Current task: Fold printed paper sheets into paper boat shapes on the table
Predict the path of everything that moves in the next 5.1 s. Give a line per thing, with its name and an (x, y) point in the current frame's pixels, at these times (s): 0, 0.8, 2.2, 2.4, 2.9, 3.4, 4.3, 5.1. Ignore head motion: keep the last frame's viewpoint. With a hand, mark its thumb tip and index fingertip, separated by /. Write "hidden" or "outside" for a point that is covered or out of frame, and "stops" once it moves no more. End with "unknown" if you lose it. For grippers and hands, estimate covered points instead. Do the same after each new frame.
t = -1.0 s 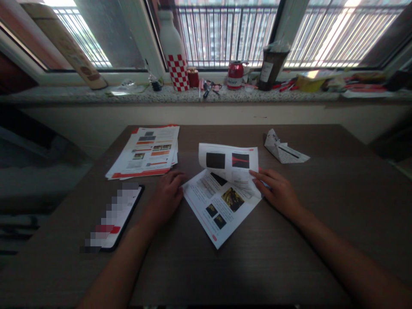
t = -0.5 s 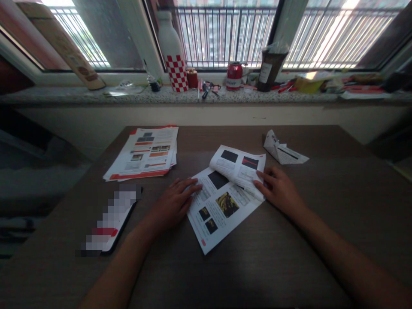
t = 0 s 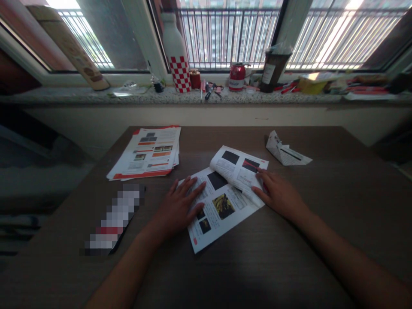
printed sheet with dark pictures and orange border: (239, 170) (245, 172) (248, 170) (248, 170) (247, 170) (245, 175) (243, 177) (236, 183)
printed sheet with yellow photos: (218, 208) (207, 211) (201, 215) (198, 216) (190, 214) (184, 214) (154, 168) (151, 156)
left hand: (200, 204)/(205, 185) (195, 199)/(196, 182) (188, 202)/(187, 184) (185, 202)/(184, 183) (177, 202)/(175, 182) (170, 200)/(167, 181) (148, 169)/(131, 160) (182, 165)/(177, 155)
right hand: (254, 188)/(255, 177) (257, 189)/(256, 172) (257, 189)/(257, 171) (256, 189)/(257, 171) (257, 189)/(258, 172) (257, 189)/(257, 170) (255, 190)/(257, 169) (252, 197)/(249, 173)

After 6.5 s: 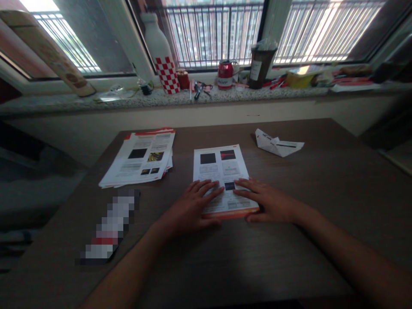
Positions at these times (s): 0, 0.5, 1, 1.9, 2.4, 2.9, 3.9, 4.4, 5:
printed sheet with dark pictures and orange border: (223, 180) (222, 179) (225, 181) (228, 187) (228, 190) (230, 199) stops
left hand: (219, 224)/(225, 190) (218, 220)/(225, 193) (217, 217)/(224, 194) (209, 191)/(215, 188) (208, 194)/(210, 172) (210, 200)/(214, 179) (208, 195)/(212, 178) stops
right hand: (248, 222)/(234, 193) (246, 215)/(233, 194) (251, 208)/(239, 198) (249, 186)/(248, 178) (246, 194)/(241, 176) (248, 189)/(244, 178) (250, 186)/(247, 176) (250, 185)/(250, 177) (250, 185)/(251, 179)

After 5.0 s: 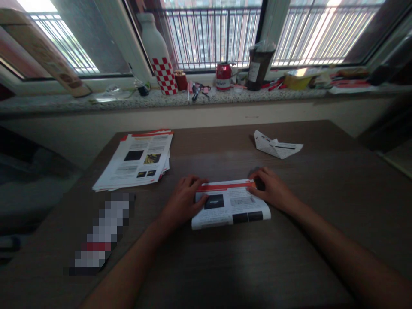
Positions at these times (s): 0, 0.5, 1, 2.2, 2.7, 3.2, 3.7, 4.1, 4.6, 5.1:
left hand: (205, 195)/(209, 182) (204, 192)/(205, 187) (203, 194)/(203, 190) (201, 192)/(200, 190) stops

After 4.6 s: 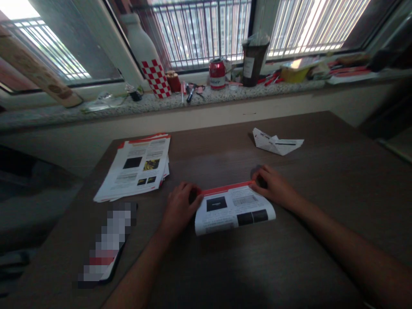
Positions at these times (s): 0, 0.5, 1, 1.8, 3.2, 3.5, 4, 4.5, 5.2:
left hand: (201, 195)/(200, 194) (202, 195)/(201, 193) (202, 195)/(200, 195) (201, 198)/(213, 196) (229, 217)/(226, 198) stops

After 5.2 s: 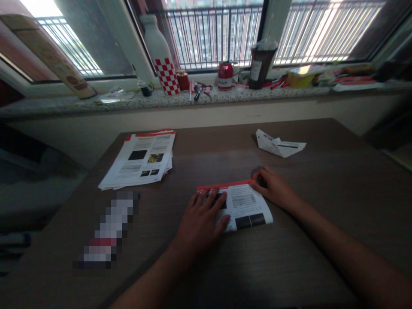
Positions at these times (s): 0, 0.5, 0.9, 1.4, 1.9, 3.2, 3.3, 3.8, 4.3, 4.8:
left hand: (226, 216)/(226, 194) (227, 216)/(227, 194) (227, 216)/(227, 194) (230, 216)/(226, 194) (227, 216)/(225, 194) (224, 216)/(225, 194) (225, 216)/(226, 194) (222, 224)/(247, 216) (226, 230)/(249, 221) (228, 231)/(249, 220)
right hand: (252, 183)/(254, 182) (252, 183)/(254, 182) (254, 179)/(254, 181) (228, 217)/(224, 190) (234, 216)/(230, 190) (244, 194)/(239, 183) (245, 190)/(241, 183) (245, 184)/(246, 183) stops

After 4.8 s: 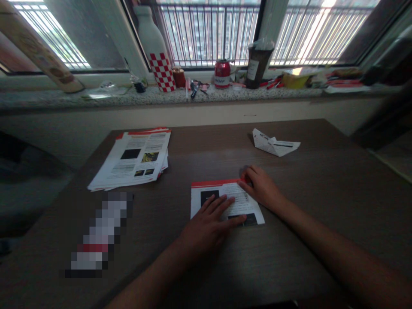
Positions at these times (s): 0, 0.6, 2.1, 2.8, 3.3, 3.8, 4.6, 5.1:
left hand: (225, 230)/(246, 219) (231, 226)/(241, 207) (231, 222)/(232, 196) (205, 227)/(214, 204) (215, 241)/(220, 214) (223, 226)/(232, 209) stops
right hand: (241, 182)/(243, 181) (241, 181)/(242, 181) (229, 216)/(228, 187) (230, 223)/(228, 189) (236, 192)/(235, 180) (240, 189)/(236, 183) (232, 170)/(233, 171) (234, 172)/(236, 173)

